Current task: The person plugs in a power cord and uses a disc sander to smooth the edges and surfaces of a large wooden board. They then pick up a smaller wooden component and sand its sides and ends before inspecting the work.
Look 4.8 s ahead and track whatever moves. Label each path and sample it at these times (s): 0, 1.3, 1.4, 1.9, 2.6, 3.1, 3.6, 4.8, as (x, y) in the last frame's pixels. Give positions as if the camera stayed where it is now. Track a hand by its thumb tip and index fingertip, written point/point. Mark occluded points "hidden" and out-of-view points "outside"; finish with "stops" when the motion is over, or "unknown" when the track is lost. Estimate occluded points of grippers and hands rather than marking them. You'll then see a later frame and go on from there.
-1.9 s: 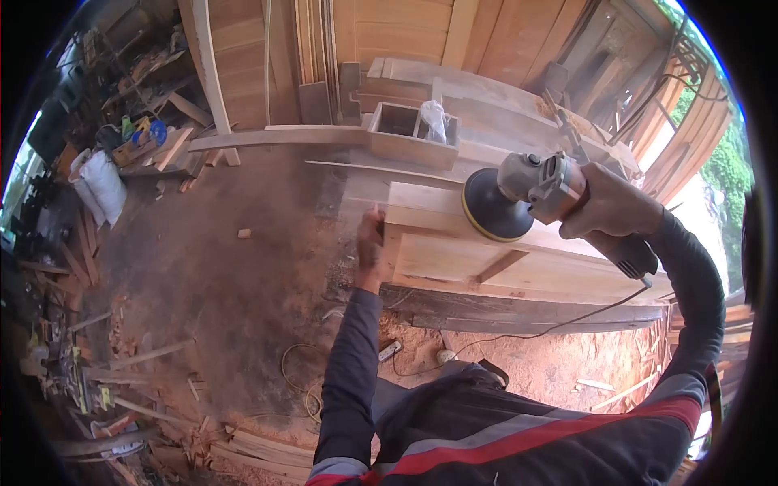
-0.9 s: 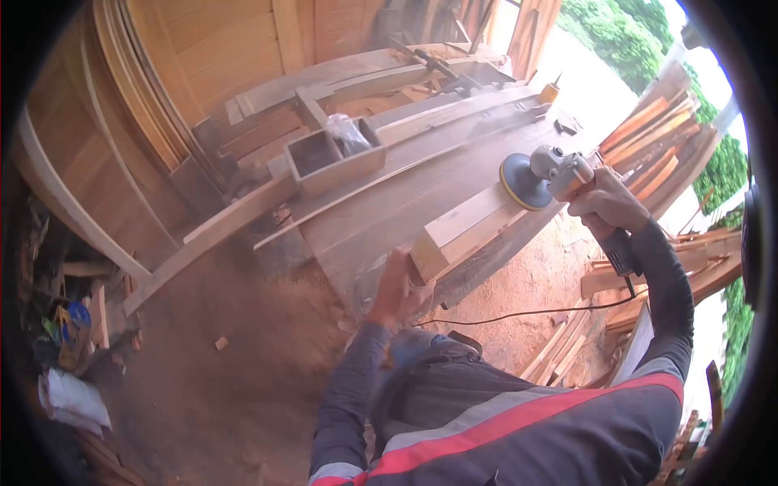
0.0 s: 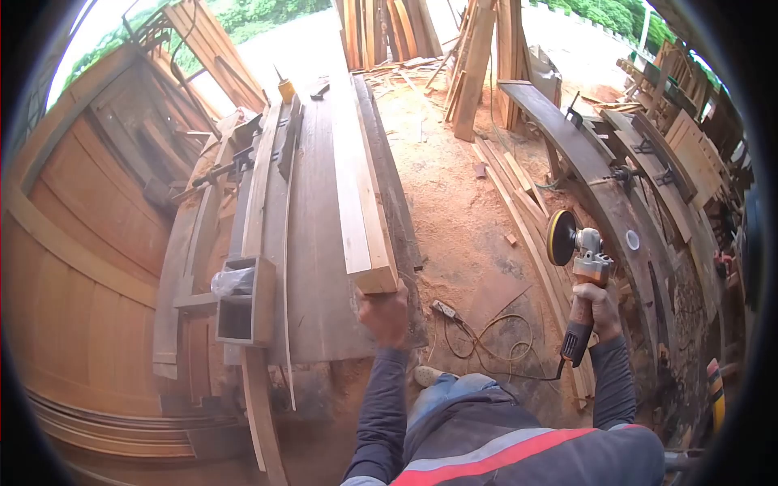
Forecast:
disc sander: (590, 273) outside outside outside outside outside outside outside
large framed wooden panel: (356, 182) (391, 317) (391, 317) (391, 317) (391, 317) (391, 317) (386, 276) (385, 271)
left hand: (399, 283)/(367, 282) (357, 443)/(359, 424) (319, 439)/(313, 415) outside/(274, 481) (269, 433)/(250, 422) (336, 404)/(347, 394) (454, 395)/(428, 381) (447, 387)/(433, 376)
right hand: (581, 289)/(577, 280) outside outside outside outside outside outside outside

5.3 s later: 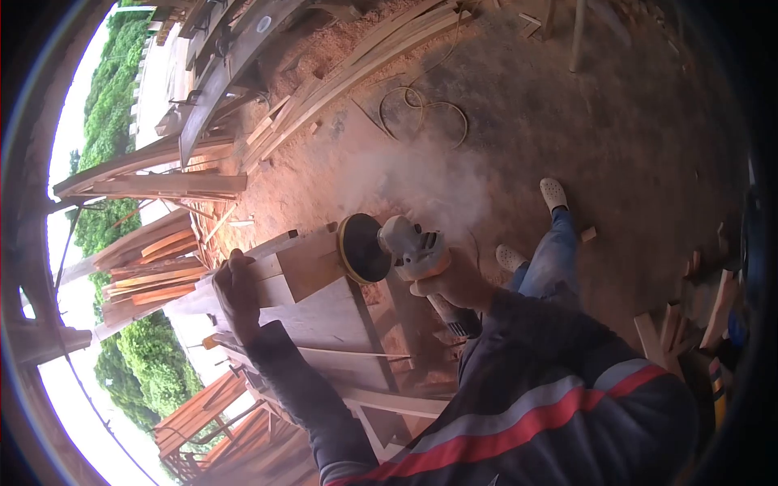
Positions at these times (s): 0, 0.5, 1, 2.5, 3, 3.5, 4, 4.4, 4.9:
disc sander: (422, 258) (444, 250) (447, 241) (423, 257) (434, 257) (443, 250) (447, 239) (437, 244) (396, 269)
large framed wooden panel: (274, 277) (284, 278) (292, 278) (284, 281) (284, 281) (288, 278) (290, 276) (285, 277) (272, 284)
left hand: (231, 254)/(250, 265) (230, 261)/(250, 273) (232, 260)/(252, 274) (231, 261)/(253, 274) (235, 261)/(252, 277) (233, 262)/(250, 281) (231, 263)/(250, 280) (235, 257)/(252, 270) (233, 258)/(250, 268)
right hand: (416, 290)/(412, 270) (435, 269)/(433, 258) (442, 255)/(438, 251) (418, 294)/(410, 265) (429, 284)/(425, 261) (437, 269)/(435, 256) (441, 250)/(437, 246) (430, 266)/(427, 254) (396, 308)/(387, 265)

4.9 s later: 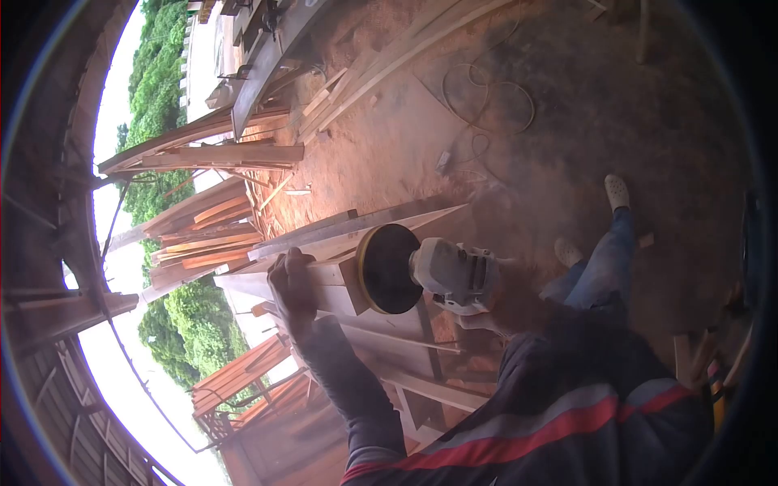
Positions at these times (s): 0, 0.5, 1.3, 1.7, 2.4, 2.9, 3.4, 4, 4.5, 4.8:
disc sander: (462, 279) (483, 273) (513, 233) (498, 246) (487, 268) (510, 243) (515, 242) (515, 235) (496, 262) (472, 281)
large framed wooden panel: (328, 270) (333, 268) (344, 264) (337, 265) (337, 263) (341, 262) (343, 261) (345, 262) (336, 264) (329, 267)
right hand: (457, 321)/(453, 275) (474, 310)/(475, 273) (505, 247)/(500, 242) (486, 276)/(484, 255) (475, 301)/(476, 271) (501, 262)/(499, 249) (508, 262)/(503, 253) (505, 249)/(502, 245) (483, 292)/(482, 271) (469, 311)/(470, 283)

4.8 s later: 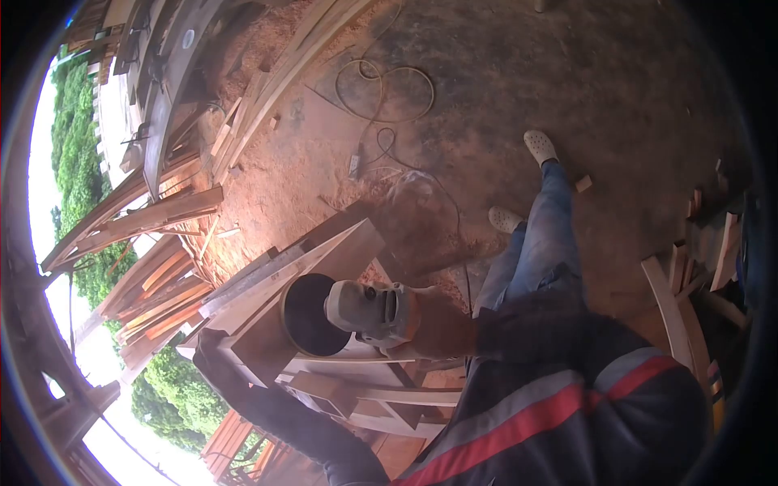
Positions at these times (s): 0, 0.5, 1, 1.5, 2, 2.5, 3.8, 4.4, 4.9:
disc sander: (383, 316) (424, 261) (455, 222) (525, 61) outside (146, 65) (198, 11) (187, 15) (182, 18)
large framed wooden panel: (261, 318) (268, 309) (270, 302) (269, 311) (269, 311) (269, 311) (269, 311) (269, 311) (249, 328)
left hand: (203, 332)/(220, 334) (208, 337)/(224, 338) (202, 333)/(224, 334) (343, 329)/(334, 324) (415, 48)/(385, 39) (191, 75)/(203, 67) (307, 48)/(326, 62) (237, 236)/(247, 278) (230, 334)/(263, 387)
right hand: (387, 348)/(382, 318) (421, 289)/(417, 273) (448, 240)/(443, 236) (511, 74)/(504, 68) outside (134, 70)/(151, 76) (207, 3)/(206, 1) (200, 9)/outside (283, 95)/(267, 92)

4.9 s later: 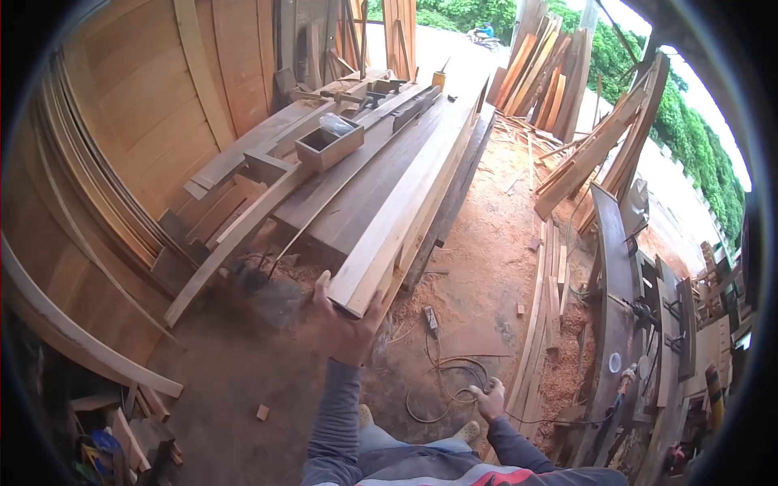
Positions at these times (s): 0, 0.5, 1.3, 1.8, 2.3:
large framed wooden panel: (413, 194) (441, 195) (423, 213) (417, 248) (394, 270)
left hand: (380, 297)/(334, 274) (384, 303)/(358, 257) (275, 322)/(275, 256) (302, 343)/(324, 361) (295, 349)/(320, 367)
right hand: (477, 387)/(495, 379) (403, 317)/(389, 322) (374, 361)/(363, 361) (259, 323)/(287, 324) (207, 354)/(249, 349)

